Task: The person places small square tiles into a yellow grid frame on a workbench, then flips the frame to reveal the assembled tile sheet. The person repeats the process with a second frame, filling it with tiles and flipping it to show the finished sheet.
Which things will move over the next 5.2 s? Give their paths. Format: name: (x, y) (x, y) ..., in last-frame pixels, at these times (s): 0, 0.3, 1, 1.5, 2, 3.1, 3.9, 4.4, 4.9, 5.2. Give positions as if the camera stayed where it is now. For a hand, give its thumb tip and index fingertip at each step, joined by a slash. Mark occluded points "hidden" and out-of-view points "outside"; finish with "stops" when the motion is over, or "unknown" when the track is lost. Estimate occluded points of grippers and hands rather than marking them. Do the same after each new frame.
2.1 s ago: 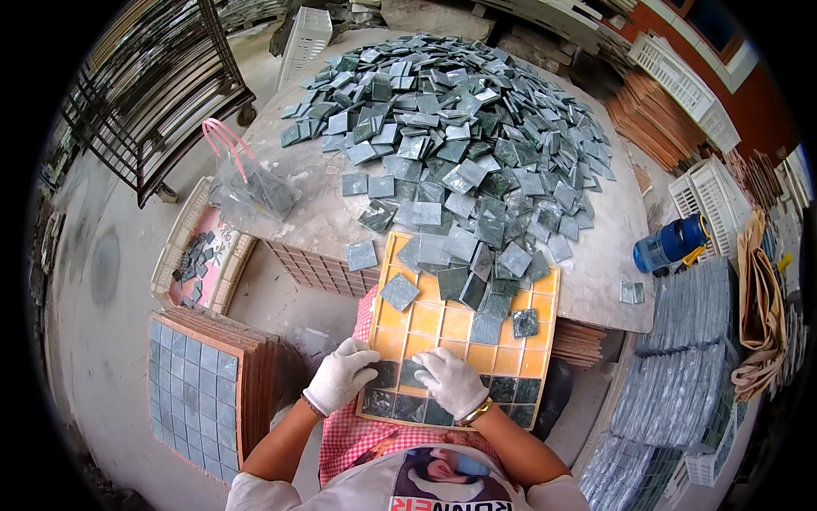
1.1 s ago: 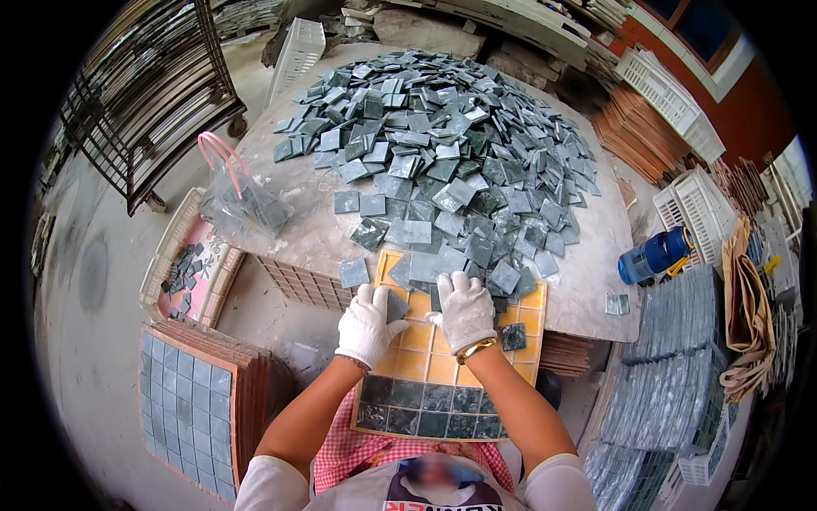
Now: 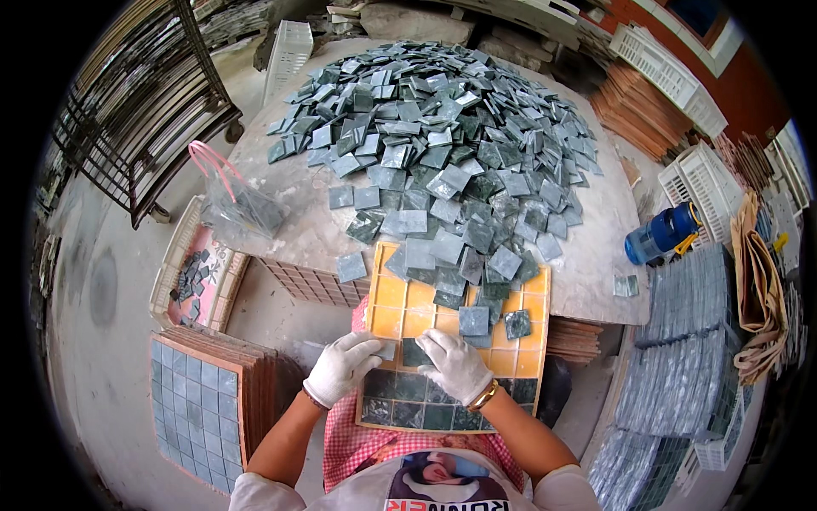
gray-green square tile: (474, 321) (474, 321) (474, 321) (462, 312) (426, 354) (421, 358) (433, 360) (441, 361) stops
gray-green square tile: (479, 339) (479, 339) (479, 339) (479, 339) (472, 334) (469, 356) stops
white-flecked green tile: (517, 324) (517, 324) (517, 324) (517, 324) (517, 324) (517, 324) (517, 324) (531, 357) (526, 364) (524, 365)
gray-green square tile: hidden hidden (483, 308) (483, 308) (483, 308) (483, 308) (483, 308) (484, 312) (491, 341) (495, 362)
left hand: (378, 362)/(378, 346) (376, 351)/(377, 333) (389, 364)/(388, 339) (445, 324)/(456, 301) (422, 359)/(426, 344) (431, 378)/(442, 350) (479, 327)/(471, 282) (477, 325)/(469, 299) (489, 325)/(482, 328) (482, 349)/(487, 343)
right hand: (420, 371)/(420, 338) (417, 375)/(416, 343) (412, 375)/(413, 361) (489, 346)/(495, 329) (473, 351)/(475, 334) (471, 353)/(472, 341) (506, 343)/(516, 310) (521, 377)/(530, 342) (521, 371)/(524, 348) (511, 365)/(519, 342)

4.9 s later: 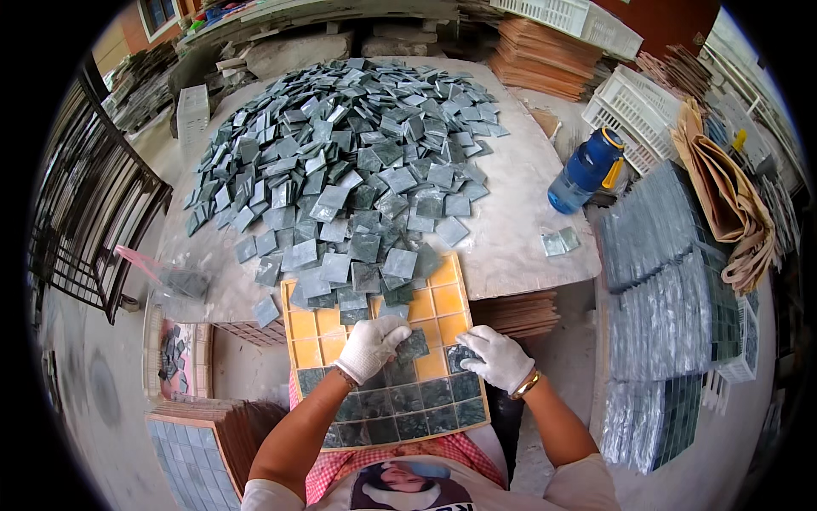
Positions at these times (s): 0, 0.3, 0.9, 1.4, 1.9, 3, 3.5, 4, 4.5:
gray-green square tile: (411, 345) (426, 364) (429, 364) (429, 364) (429, 364) (429, 364) (429, 364) (429, 364) hidden
gray-green square tile: (394, 310) (394, 310) (394, 310) (389, 324) (379, 332) (398, 336) (425, 334) (422, 336) hidden
gray-green square tile: (400, 263) (400, 263) (400, 263) (400, 263) (396, 258) (462, 314) (460, 320) (449, 329) hidden
left hand: (407, 329)/(406, 333) (414, 354)/(419, 346) (389, 351)/(379, 330) (396, 339)/(381, 314) (368, 322)/(376, 320) (400, 356)/(393, 323) (422, 351)/(421, 323) (410, 348)/(409, 329) (385, 308)/(341, 274)
right hand: (463, 364)/(460, 340) (450, 361)/(450, 336) (422, 367)/(416, 342) (401, 307)/(418, 263) (401, 274)/(399, 266) (470, 323)/(460, 313) (460, 314)/(456, 305) (437, 330)/(435, 308) (404, 326)/(403, 289)

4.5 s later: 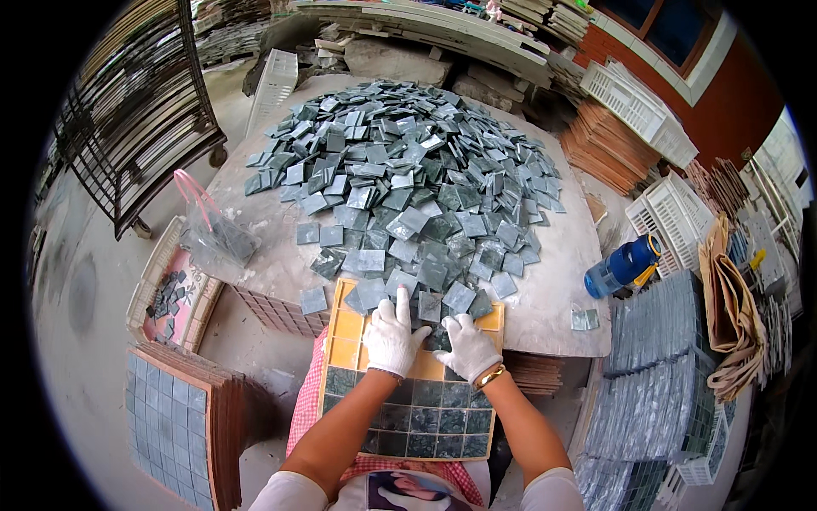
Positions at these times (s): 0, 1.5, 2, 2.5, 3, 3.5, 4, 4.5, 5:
gray-green square tile: hidden (375, 290) (375, 303) (354, 351) (357, 356) (356, 355) (196, 300) hidden hidden
dark green square tile: hidden (408, 329) (412, 329) (383, 356) (379, 358) stops
gray-green square tile: hidden hidden hidden hidden hidden hidden (414, 288) (422, 284) (431, 280)
left hand: (426, 334)/(399, 290) (400, 372)/(404, 359) (374, 323)/(369, 289) (351, 356)/(351, 345) (354, 367)/(360, 344) (351, 369)/(355, 341) (189, 298)/(186, 291) (350, 315)/(357, 286) (365, 319)/(363, 298)
right hand: (437, 354)/(448, 322) (416, 364)/(419, 341) (409, 345)/(417, 311) (384, 372)/(386, 337) (381, 375)/(382, 344) (378, 362)/(379, 339) (413, 360)/(413, 344) (390, 310)/(400, 279) (422, 293)/(427, 271)

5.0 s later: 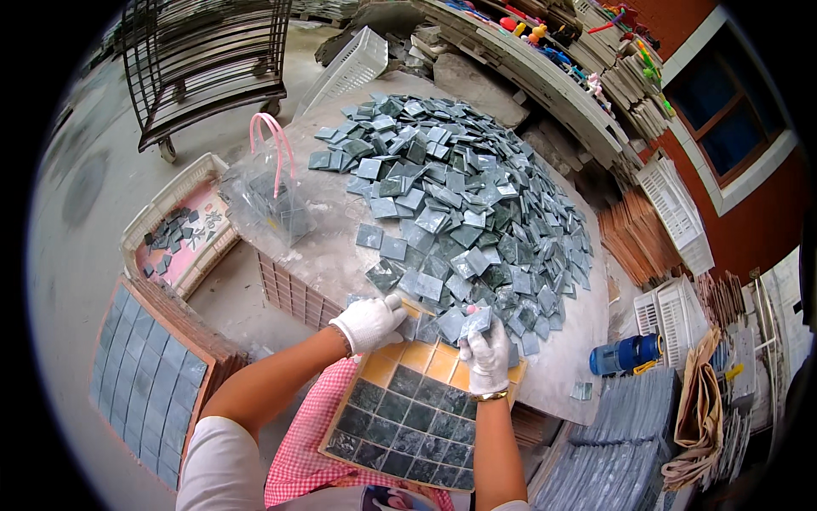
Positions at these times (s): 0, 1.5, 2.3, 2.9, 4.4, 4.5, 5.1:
gray-green square tile: (406, 324) (385, 345) (390, 344) hidden (384, 339) stops
gray-green square tile: (476, 322) (416, 335) (423, 346) (416, 355) hidden hidden hidden
gray-green square tile: hidden hidden hidden hidden (462, 354) (465, 356) (457, 376)
left hand: (396, 337)/(401, 317) (367, 357)/(369, 331) (381, 350)/(388, 329) (401, 362)/(413, 336) (424, 366)/(433, 351) stops
right hand: (467, 332)/(473, 312) (396, 353)/(410, 323) (426, 340)/(428, 328) (431, 353)/(435, 335) (455, 363)/(470, 340) (458, 364)/(470, 343) (447, 389)/(463, 365)

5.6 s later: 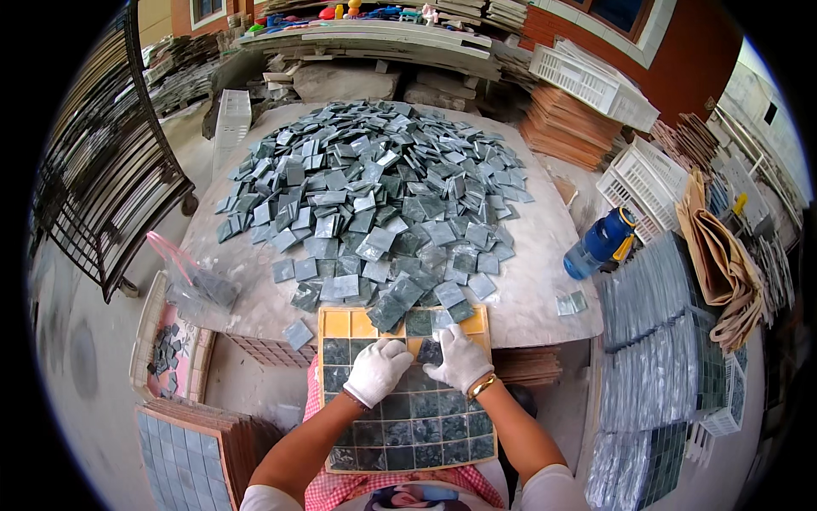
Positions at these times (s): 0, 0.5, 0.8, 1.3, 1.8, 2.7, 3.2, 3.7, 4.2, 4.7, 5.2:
gray-green square tile: (430, 351) (444, 380) (436, 372) (417, 352) (421, 349) hidden hidden hidden hidden hidden hidden
gray-green square tile: hidden hidden hidden hidden (447, 322) (475, 330) (467, 347) (466, 347) (448, 341) (452, 350) hidden
gray-green square tile: hidden hidden hidden hidden (421, 323) (439, 322) (440, 350) (445, 361) hidden hidden hidden
left hand: (403, 364)/(405, 360) (400, 348)/(398, 347) (363, 349)/(361, 345) (266, 396)/(261, 384) (429, 390)/(426, 363) (436, 337)/(432, 313) (437, 365)/(432, 342) (442, 344)/(438, 339) (411, 360)/(412, 352) (440, 364)/(440, 352) (416, 305)/(403, 282)
right hand: (425, 369)/(439, 338) (435, 393)/(452, 366) (428, 385)/(445, 356) (415, 364)/(419, 344) (453, 323)/(470, 301) (482, 330)/(480, 322) (472, 353)/(470, 332) (465, 360)/(466, 335) (450, 336)/(445, 328) (448, 342)/(445, 320) (458, 295)/(455, 278)

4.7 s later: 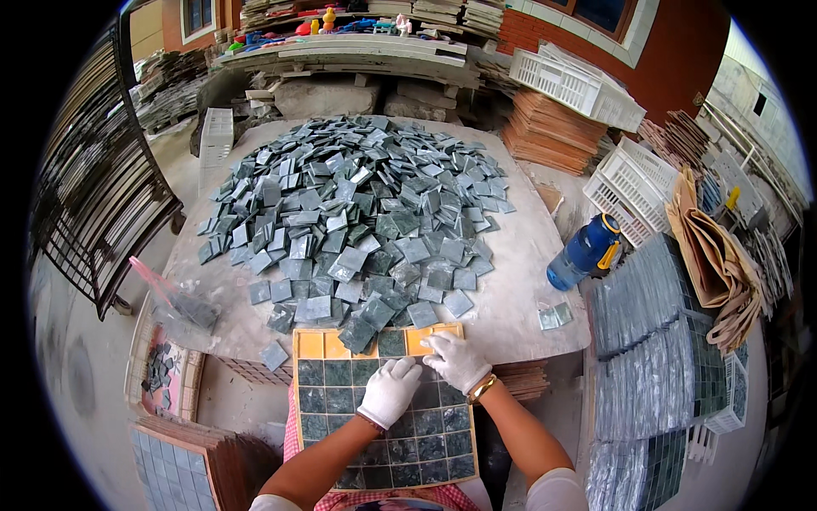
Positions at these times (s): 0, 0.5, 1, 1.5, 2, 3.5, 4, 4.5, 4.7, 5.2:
left hand: (418, 382)/(418, 370) (393, 323)/(378, 300) (410, 341)/(419, 320) (418, 353)/(424, 336) (368, 345)/(370, 326) (324, 356)/(318, 328) (327, 356)/(324, 334) (354, 364)/(349, 345) (351, 358)/(353, 344) (347, 358)/(345, 352)
right hand: (426, 360)/(422, 338) (435, 311)/(432, 294) (444, 324)/(438, 314) (442, 345)/(440, 328) (426, 354)/(421, 324) (378, 352)/(372, 319) (376, 357)/(376, 326) (379, 347)/(380, 328) (380, 346)/(380, 333) (376, 360)/(382, 341)

